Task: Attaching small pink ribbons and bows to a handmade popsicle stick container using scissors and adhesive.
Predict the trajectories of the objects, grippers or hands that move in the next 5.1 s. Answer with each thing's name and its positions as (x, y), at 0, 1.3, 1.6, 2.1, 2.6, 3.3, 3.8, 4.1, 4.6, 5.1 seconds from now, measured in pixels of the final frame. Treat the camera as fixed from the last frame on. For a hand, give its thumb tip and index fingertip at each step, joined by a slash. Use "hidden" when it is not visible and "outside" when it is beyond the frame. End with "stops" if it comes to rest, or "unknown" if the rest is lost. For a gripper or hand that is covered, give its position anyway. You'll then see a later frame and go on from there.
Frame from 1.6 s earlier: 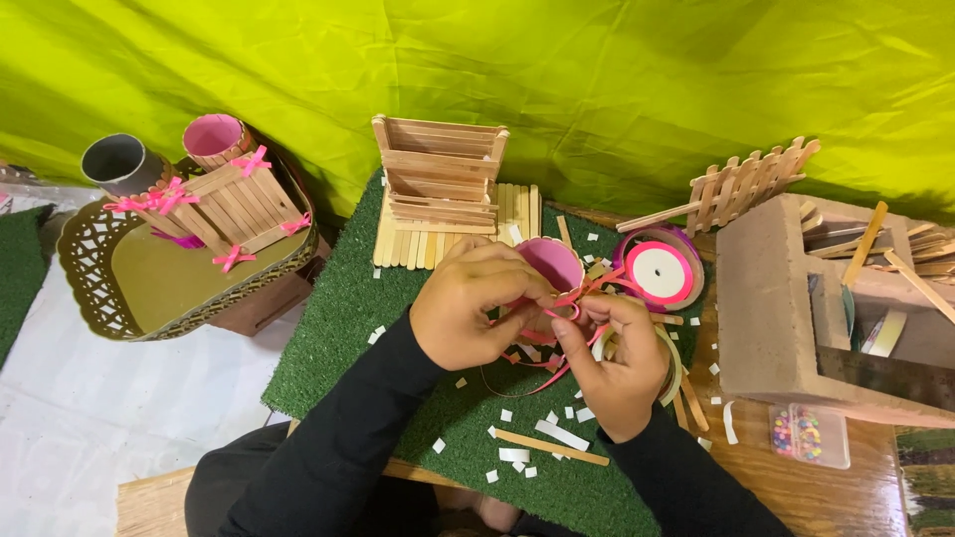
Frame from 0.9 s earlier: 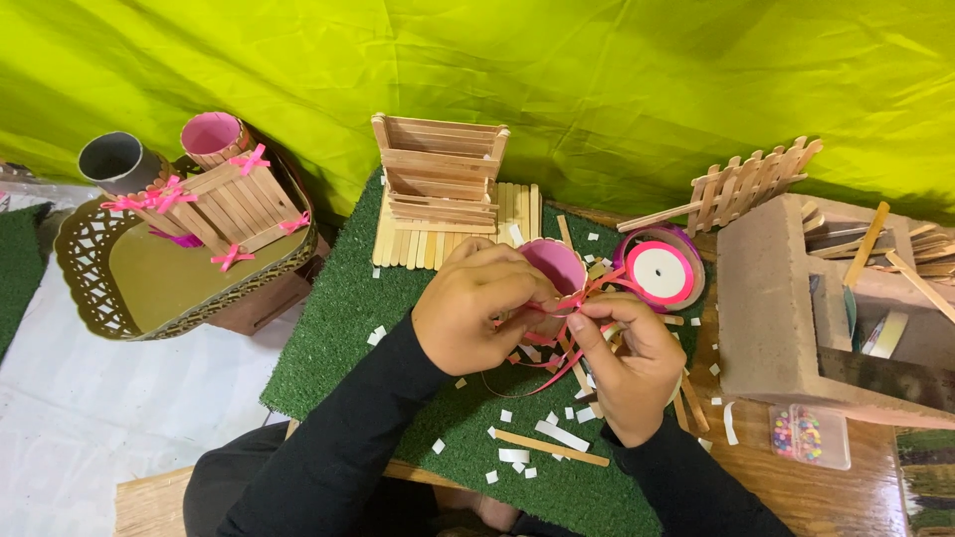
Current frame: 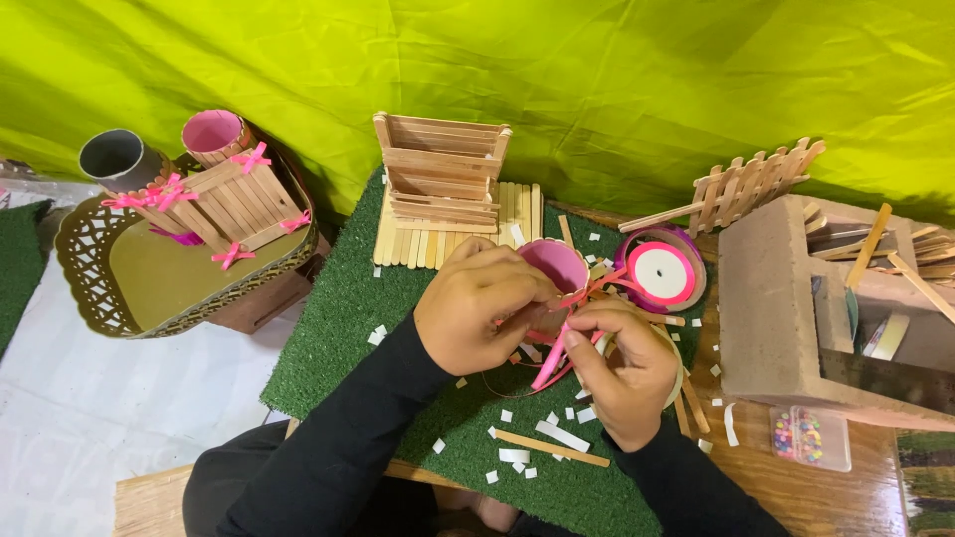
thin pink ribbon: (567, 313) (583, 301) (583, 298) (590, 300) (589, 295) (588, 290) (588, 293) (585, 291) (583, 303) (581, 300)
popsicle stick cup with pink lining: (551, 282) (573, 273) (574, 270) (574, 273) (570, 269) stops
left hand: (528, 314)/(550, 304) (553, 305)/(583, 294) (566, 300)/(586, 281) (571, 308)/(588, 287) (566, 303)/(585, 289) (565, 305)/(583, 289) (567, 314)/(579, 300) (560, 312)/(574, 299) (561, 309)/(571, 296) (566, 308)/(581, 294)
right hand: (567, 339)/(572, 325) (575, 322)/(596, 323) (574, 318)/(595, 318) (584, 317)/(587, 318) (588, 321)/(595, 311) (580, 311)/(586, 304) (585, 313)/(591, 310) (576, 323)/(594, 315) (588, 325)/(594, 301) (578, 327)/(587, 307)

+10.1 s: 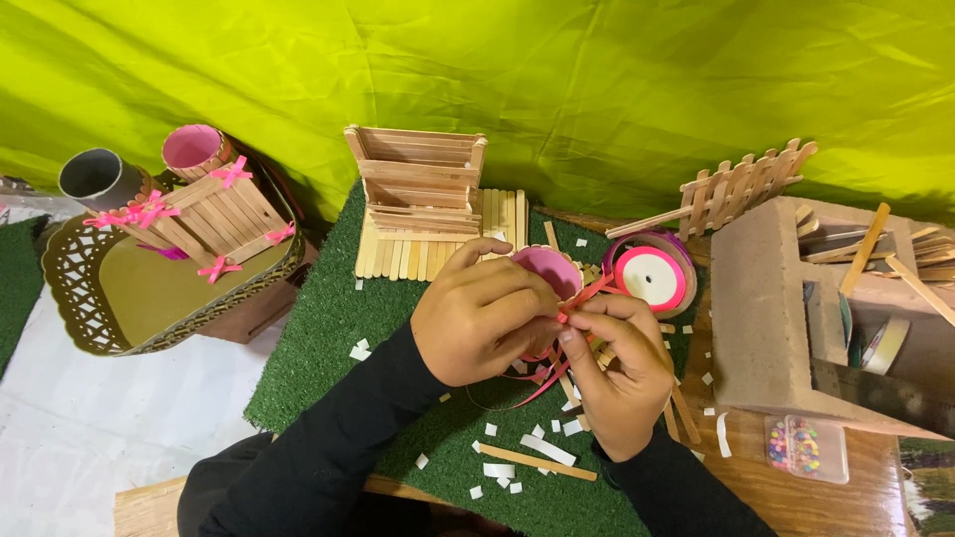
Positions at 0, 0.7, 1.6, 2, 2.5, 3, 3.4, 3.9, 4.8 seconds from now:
thin pink ribbon: (564, 315) (563, 322) (552, 314) (543, 316) (546, 327) (550, 322) (555, 309) (546, 321) (551, 313)
popsicle stick cup with pink lining: (545, 286) (545, 286) (539, 297) (534, 300) (538, 310) (542, 308) (535, 299) (532, 294) (526, 300)
left hand: (553, 323)/(551, 310) (544, 334)/(555, 312) (536, 332)/(534, 325) (530, 339)/(528, 337) (535, 350)/(517, 333) (536, 315)/(534, 315) (535, 308)/(527, 312) (528, 326)/(527, 325) (512, 328)/(518, 328)
right hand: (562, 334)/(571, 316) (563, 331)/(571, 313) (561, 322)/(568, 310) (557, 321)/(574, 297) (558, 317)/(567, 293) (558, 317)/(568, 289) (566, 321)/(574, 316) (542, 346)/(542, 338) (558, 337)/(566, 329)

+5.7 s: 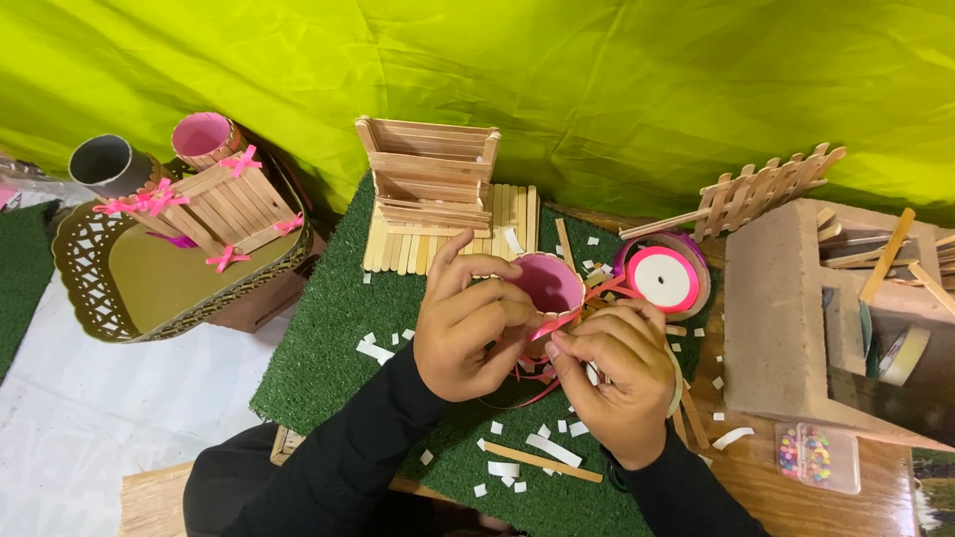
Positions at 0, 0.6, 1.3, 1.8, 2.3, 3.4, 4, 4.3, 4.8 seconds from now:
thin pink ribbon: (555, 324) (562, 320) (561, 317) (562, 316) (572, 306) (563, 315) stops
left hand: (526, 328)/(531, 327) (532, 334)/(538, 332) (539, 333)/(542, 327) (549, 336)/(548, 326) (544, 328)/(551, 319) (546, 327)/(540, 321) (537, 335)/(548, 321) (534, 337)/(548, 325) (529, 339)/(541, 330)
right hand: (551, 344)/(558, 353) (596, 347)/(610, 342) (559, 337)/(566, 329) (560, 335)/(567, 324) (573, 336)/(583, 317) (558, 340)/(572, 328) (564, 336)/(578, 322) (561, 338)/(577, 329) (571, 334)/(587, 321)

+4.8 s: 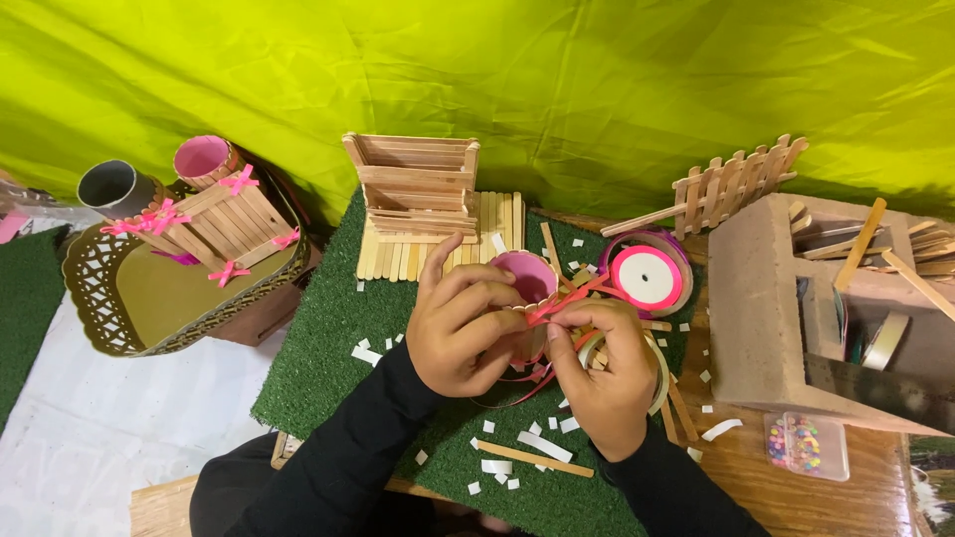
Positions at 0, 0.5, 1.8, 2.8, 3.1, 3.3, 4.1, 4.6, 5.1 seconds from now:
thin pink ribbon: (542, 313) (544, 313) (546, 310) (542, 312) (544, 316) (551, 313) (541, 298) (547, 285) (538, 294)
left hand: (513, 337)/(523, 328) (520, 336)/(519, 328) (521, 333)/(526, 324) (522, 332)/(525, 324) (506, 342)/(526, 324) (509, 336)/(525, 326) (520, 307)/(527, 313) (528, 315)/(537, 301) (517, 313)/(509, 306)
right hand: (553, 330)/(566, 317) (552, 325)/(578, 311) (560, 323)/(566, 315) (548, 332)/(557, 325) (576, 354)/(553, 318) (572, 331)/(563, 307) (554, 311)/(559, 298) (552, 305)/(556, 287) (561, 321)/(565, 290)

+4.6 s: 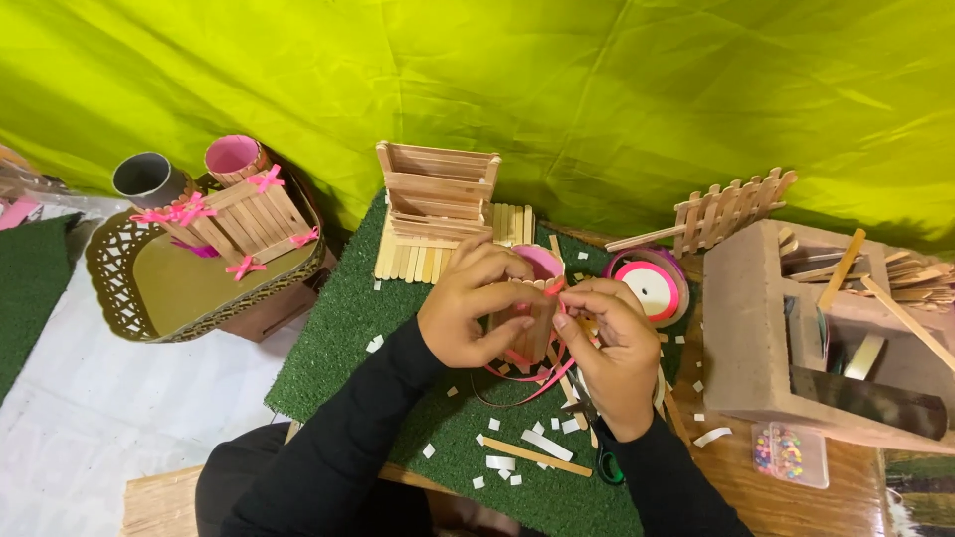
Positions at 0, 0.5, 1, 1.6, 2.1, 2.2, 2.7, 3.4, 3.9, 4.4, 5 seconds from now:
thin pink ribbon: (552, 291) (543, 299) (548, 316) (532, 316) stops
left hand: (533, 318)/(543, 305) (524, 316)/(518, 308) (531, 316)/(529, 318) (509, 320)/(498, 312) (517, 339)/(511, 340) (517, 345)/(515, 343) (502, 347)/(522, 347) (505, 346)/(534, 353) (516, 347)/(520, 352) (507, 334)/(527, 344) (515, 335)/(522, 326)

